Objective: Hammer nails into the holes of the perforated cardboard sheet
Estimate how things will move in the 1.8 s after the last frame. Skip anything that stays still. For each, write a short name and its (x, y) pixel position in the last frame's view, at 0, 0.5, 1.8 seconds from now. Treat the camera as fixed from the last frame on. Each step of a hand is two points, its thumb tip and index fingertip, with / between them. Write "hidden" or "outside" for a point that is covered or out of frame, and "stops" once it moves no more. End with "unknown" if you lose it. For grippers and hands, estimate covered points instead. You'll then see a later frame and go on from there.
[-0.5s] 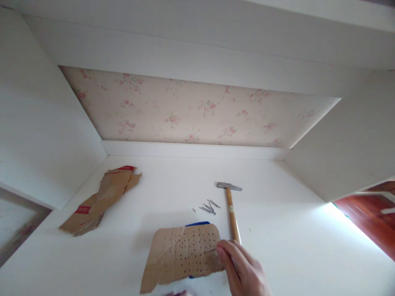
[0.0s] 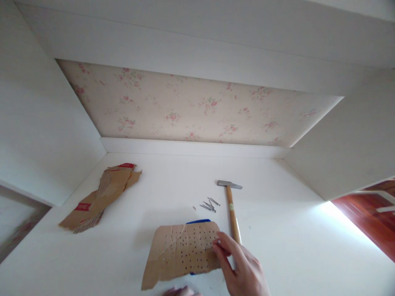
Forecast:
wooden-handled hammer: (232, 210) (232, 210) (242, 219)
right hand: (217, 250)/(214, 237) (215, 249)/(221, 259) (244, 237)/(239, 224)

